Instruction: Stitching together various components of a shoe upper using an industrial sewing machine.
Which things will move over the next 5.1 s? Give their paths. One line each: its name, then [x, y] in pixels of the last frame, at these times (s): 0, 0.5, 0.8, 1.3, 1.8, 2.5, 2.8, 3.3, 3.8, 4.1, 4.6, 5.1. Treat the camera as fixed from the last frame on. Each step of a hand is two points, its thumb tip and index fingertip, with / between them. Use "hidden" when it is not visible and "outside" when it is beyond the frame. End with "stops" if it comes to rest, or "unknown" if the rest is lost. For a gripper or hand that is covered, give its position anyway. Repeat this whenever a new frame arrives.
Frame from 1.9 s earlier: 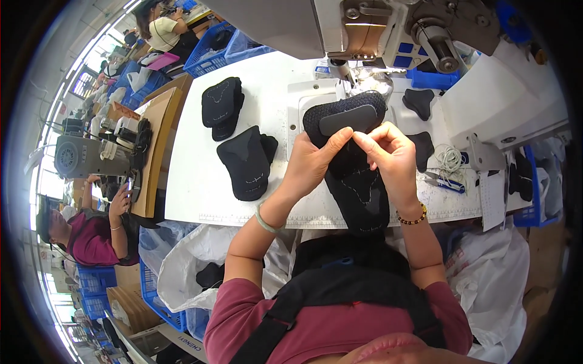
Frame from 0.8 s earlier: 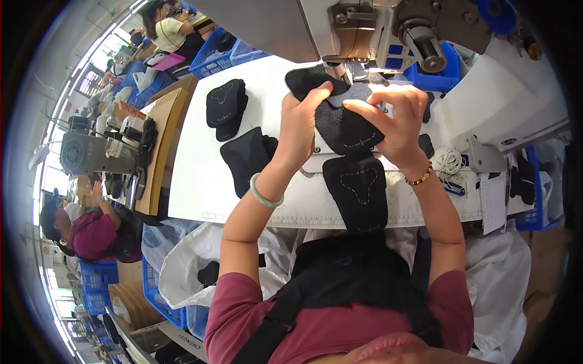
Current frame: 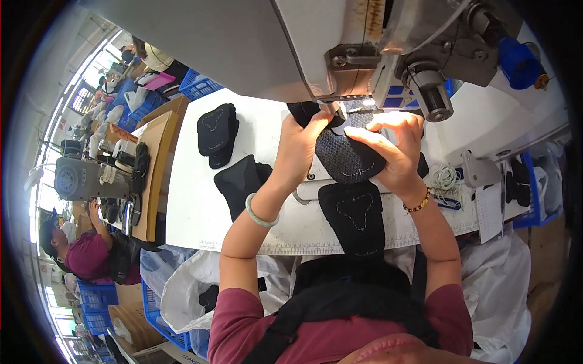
black mesh shoe tongue: [344, 141] [343, 141] [344, 143] [342, 138] [340, 134] [346, 131] [344, 129] [344, 132] [343, 137] [346, 138] [352, 140] [346, 137]
black three-lobed overlay patch: [338, 123] [341, 124] [343, 126] [336, 121] [332, 121] [333, 119] [314, 127] [322, 136] [327, 140] [332, 141] [338, 139] [345, 136]
left hand: [326, 114]/[335, 109] [331, 119]/[335, 114] [332, 119]/[336, 116] [325, 115]/[333, 111] [324, 116]/[331, 112] [323, 119]/[331, 111] [328, 124]/[329, 115] [338, 136]/[333, 116] [320, 120]/[326, 113] [328, 128]/[329, 119] [313, 164]/[310, 153] [325, 152]/[331, 125]
right hand: [351, 157]/[352, 132] [366, 148]/[355, 137] [360, 157]/[352, 139] [367, 143]/[353, 128] [372, 155]/[350, 143] [385, 138]/[365, 129] [391, 126]/[378, 116] [379, 108]/[379, 99] [384, 111]/[391, 95] [366, 150]/[364, 146] [381, 141]/[374, 141] [377, 143]/[372, 139]

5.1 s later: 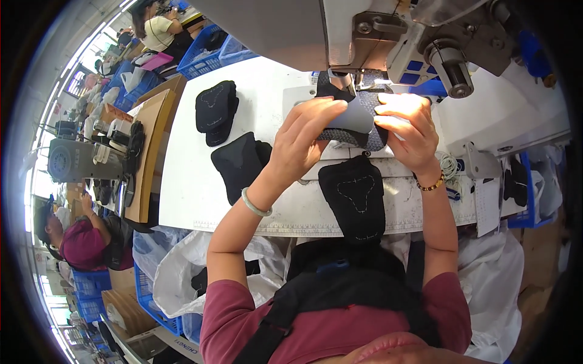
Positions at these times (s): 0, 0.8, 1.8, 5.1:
black mesh shoe tongue: [353, 116] [360, 112] [350, 100] [346, 99]
black three-lobed overlay patch: [352, 115] [363, 114] [344, 98] [338, 95]
left hand: [330, 131]/[340, 102] [339, 126]/[352, 116] [324, 104]/[333, 95] [324, 98]/[332, 90]
right hand: [384, 125]/[380, 120] [391, 122]/[383, 119] [368, 118]/[370, 104] [531, 187]/[540, 180]

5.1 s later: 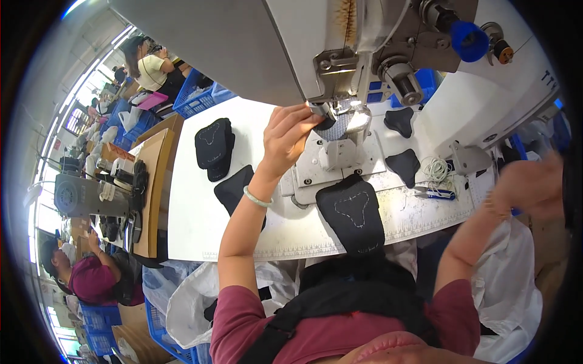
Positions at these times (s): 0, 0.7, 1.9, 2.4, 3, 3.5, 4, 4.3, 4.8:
black mesh shoe tongue: [333, 124] [340, 126] [343, 128] [338, 141] [348, 142] [346, 142] [344, 133] [340, 130] [332, 129]
black three-lobed overlay patch: [326, 121] [333, 123] hidden [330, 147] [349, 144] [350, 145] [343, 135] [340, 127] [330, 124]
left hand: [314, 125]/[320, 118] [316, 135]/[325, 122] [324, 146]/[325, 131] [319, 156]/[335, 130] [339, 161]/[341, 137] [332, 158]/[341, 140] [325, 149]/[337, 130] [319, 141]/[332, 123] [303, 131]/[310, 117]
right hand: [516, 169]/[526, 160] [346, 158]/[347, 150] [357, 141]/[356, 129] [366, 139]/[367, 131] [363, 158]/[362, 149] [365, 158]/[367, 151] [365, 152]/[358, 143] [362, 145]/[352, 132] [353, 141]/[351, 129]

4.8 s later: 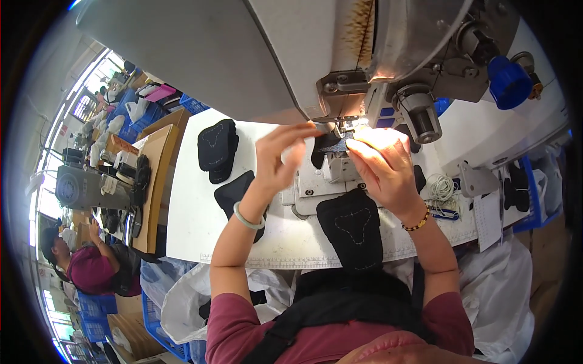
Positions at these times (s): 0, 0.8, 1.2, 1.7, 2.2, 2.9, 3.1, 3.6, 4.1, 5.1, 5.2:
black mesh shoe tongue: [332, 144] [319, 151] [327, 155] [328, 160] [332, 166] [353, 167] [351, 167] [340, 160] stops
black three-lobed overlay patch: [331, 138] [323, 144] [328, 146] [322, 154] [323, 161] [330, 158] [327, 155] [321, 137] stops
left hand: [302, 144]/[310, 129] [315, 131]/[322, 121] [318, 138]/[326, 127] [316, 141]/[321, 134] [316, 147]/[321, 140] [344, 161]/[345, 150] [341, 156]/[338, 139] [332, 147]/[328, 131] [335, 149]/[332, 130] [334, 150]/[332, 137] [335, 149]/[334, 136]
right hand: [354, 157]/[352, 146] [351, 164]/[342, 146] [343, 173]/[332, 158] [356, 172]/[345, 163] [358, 177]/[347, 165] [375, 162]/[374, 153] [374, 163]/[371, 152] [371, 169]/[358, 158] [368, 163]/[362, 153] [377, 159]/[361, 154] [376, 159]/[361, 154]

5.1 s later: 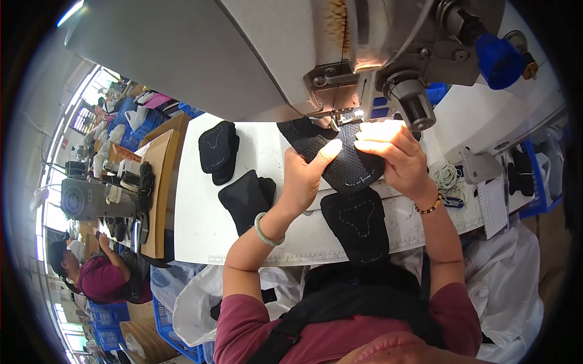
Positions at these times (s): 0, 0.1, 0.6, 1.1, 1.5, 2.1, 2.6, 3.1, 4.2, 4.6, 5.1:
black mesh shoe tongue: [343, 153] [342, 154] [339, 149] [335, 147] [244, 169] [248, 195] [248, 208] stops
black three-lobed overlay patch: [317, 129] [316, 129] [317, 129] [321, 129] [241, 156] [248, 187] [245, 196] stops
black mesh shoe tongue: [356, 223] [356, 223] [356, 223] [356, 223] [356, 223] [356, 223] [356, 223] [355, 221] [346, 172] stops
black three-lobed overlay patch: [416, 169] [416, 169] [416, 169] [416, 169] [416, 169] [416, 169] [408, 173] [358, 219] [346, 164] stops
left hand: [335, 144]/[332, 131] [335, 142]/[333, 130] [328, 135]/[333, 129] [311, 122]/[319, 116] [230, 164]/[231, 160] [268, 200]/[230, 182] [304, 209]/[284, 189] [343, 213]/[341, 202] [343, 160]/[350, 156] stops
right hand: [377, 150]/[362, 146] [377, 150]/[362, 146] [374, 151]/[357, 140] [374, 148]/[365, 142] [393, 129]/[389, 121] [425, 162]/[428, 155] [414, 176]/[419, 173] [362, 236]/[365, 229] [354, 178]/[358, 162] stops

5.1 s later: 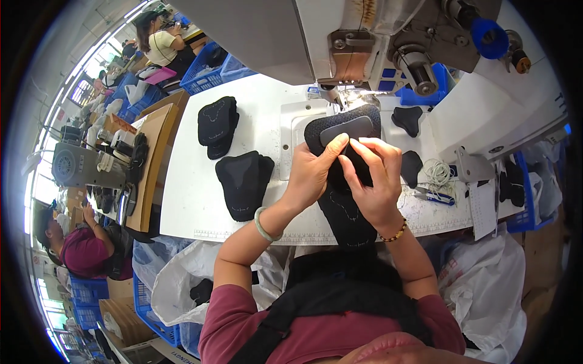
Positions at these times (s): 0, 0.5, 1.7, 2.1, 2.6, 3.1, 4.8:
black mesh shoe tongue: [345, 147] [345, 143] [336, 151] [327, 136] [342, 129] stops
black three-lobed overlay patch: [348, 134] [345, 128] [335, 131] [322, 117] [334, 115] [335, 114] [339, 114]
left hand: [339, 137]/[348, 136] [338, 128]/[345, 125] [325, 130]/[333, 128] [309, 110]/[319, 108] [325, 105]/[331, 108] [327, 105]/[331, 102] [332, 112]/[335, 107]
right hand: [348, 160]/[356, 142] [370, 162]/[364, 149] [361, 167]/[347, 155] [347, 146]/[336, 126] [361, 136]/[351, 118] [360, 143]/[349, 123] [361, 142]/[353, 123]

